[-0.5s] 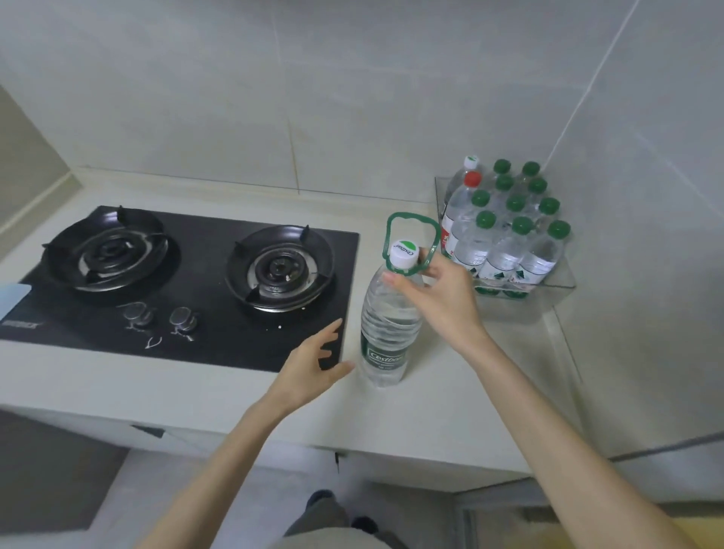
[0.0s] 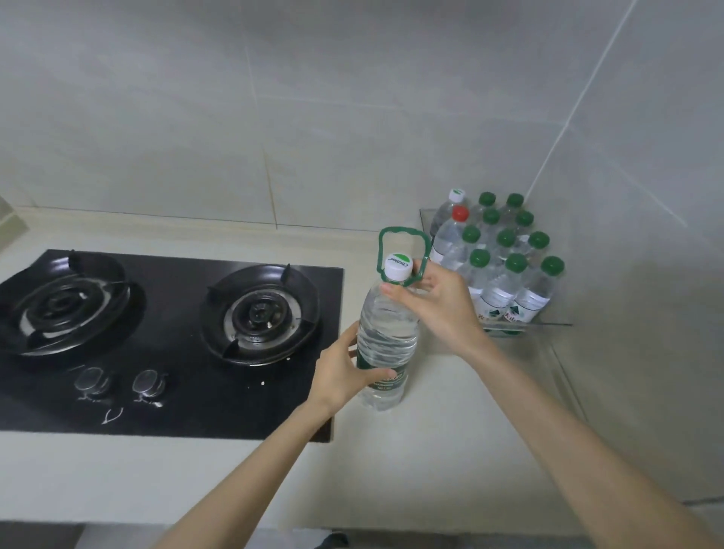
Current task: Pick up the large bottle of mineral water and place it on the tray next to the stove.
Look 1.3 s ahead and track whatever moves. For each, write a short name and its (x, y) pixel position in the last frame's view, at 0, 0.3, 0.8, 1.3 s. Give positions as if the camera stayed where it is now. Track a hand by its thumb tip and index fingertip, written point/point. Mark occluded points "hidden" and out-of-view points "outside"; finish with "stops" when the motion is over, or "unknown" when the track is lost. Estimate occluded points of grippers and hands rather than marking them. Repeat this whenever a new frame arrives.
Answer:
large clear water bottle with green handle: (388, 336) (386, 274) (400, 216) (404, 200)
left hand: (397, 376)/(378, 327) (392, 312)/(382, 272) (406, 249)/(394, 219) (409, 233)/(398, 206)
right hand: (378, 285)/(388, 265) (380, 234)/(388, 214) (399, 179)/(404, 167) (404, 167)/(408, 154)

